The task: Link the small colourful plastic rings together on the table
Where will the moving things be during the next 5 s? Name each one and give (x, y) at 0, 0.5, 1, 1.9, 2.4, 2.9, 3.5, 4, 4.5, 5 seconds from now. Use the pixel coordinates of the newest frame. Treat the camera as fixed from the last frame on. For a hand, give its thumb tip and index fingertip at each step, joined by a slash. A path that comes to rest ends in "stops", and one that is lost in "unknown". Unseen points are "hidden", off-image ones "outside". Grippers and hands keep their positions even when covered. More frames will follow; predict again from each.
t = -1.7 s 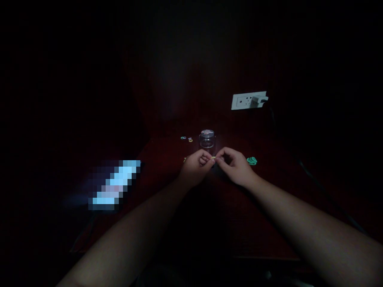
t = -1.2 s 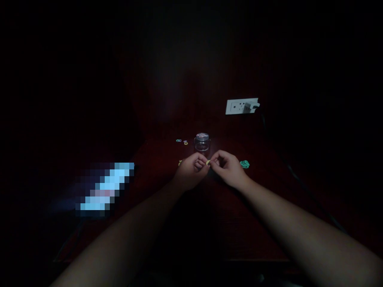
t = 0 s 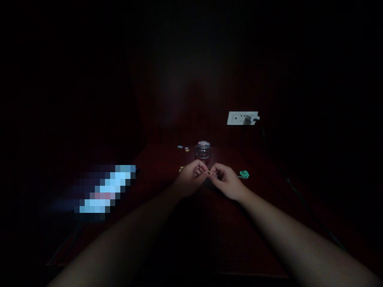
small yellow and pink plastic rings: (209, 171) (210, 172) (210, 173) (210, 173) (210, 172) (208, 175) (212, 175) (213, 180) (210, 172) (209, 173)
left hand: (208, 174)/(208, 173) (209, 173)/(209, 173) (211, 175)/(209, 174) (209, 173)/(209, 174) (208, 173)/(208, 173) (207, 171)/(207, 177) (213, 178)/(208, 186) (214, 182)/(208, 188) (212, 177)/(208, 180) (211, 178)/(209, 178)
right hand: (208, 177)/(212, 179) (208, 175)/(211, 179) (207, 178)/(213, 183) (208, 177)/(214, 184) (209, 174)/(213, 182) (209, 174)/(211, 182) (211, 171)/(216, 181) (213, 170)/(215, 182) (215, 169)/(216, 182) (210, 172)/(215, 181)

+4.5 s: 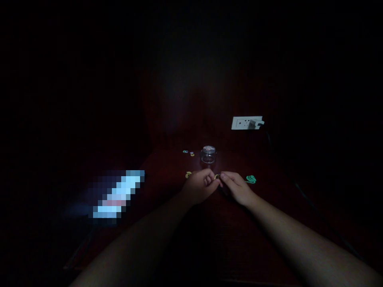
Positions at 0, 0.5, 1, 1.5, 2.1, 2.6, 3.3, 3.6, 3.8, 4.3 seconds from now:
right hand: (221, 175)/(222, 187) (217, 177)/(221, 186) (216, 178)/(219, 184) (215, 180)/(218, 185) (214, 182)/(218, 186) (215, 180)/(217, 182) (215, 181)/(218, 184) (215, 180)/(218, 184) (216, 179)/(218, 182) (216, 179)/(217, 179)

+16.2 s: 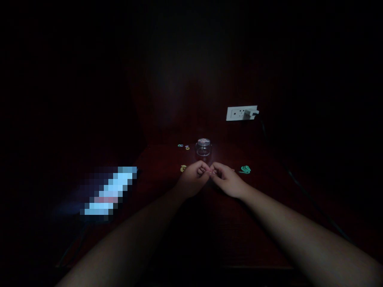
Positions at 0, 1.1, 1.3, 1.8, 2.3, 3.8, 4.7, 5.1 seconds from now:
left hand: (210, 173)/(211, 173) (209, 171)/(209, 171) (209, 170)/(209, 171) (208, 170)/(208, 171) (210, 173)/(210, 172) (211, 182)/(213, 181) (210, 175)/(209, 175) (209, 172)/(209, 172)

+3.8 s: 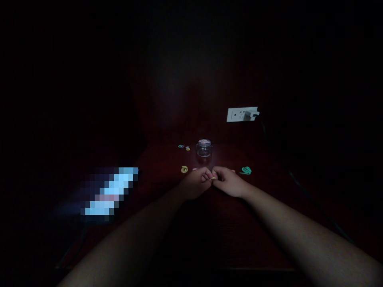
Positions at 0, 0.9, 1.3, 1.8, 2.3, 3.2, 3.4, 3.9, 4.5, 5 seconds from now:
small yellow and pink plastic rings: (214, 178) (211, 174) (209, 175) (212, 171) stops
left hand: (212, 182)/(214, 182) (211, 176)/(210, 175) (210, 173)/(210, 173) (212, 173)/(210, 173) (211, 172)/(210, 170) stops
right hand: (213, 181)/(217, 181) (212, 175)/(215, 179) (211, 176)/(215, 180) (210, 176)/(215, 179) (210, 174)/(215, 178) (211, 174)/(215, 178) (213, 173)/(216, 178) (210, 177)/(215, 180) (211, 174)/(215, 179) (212, 171)/(215, 176)

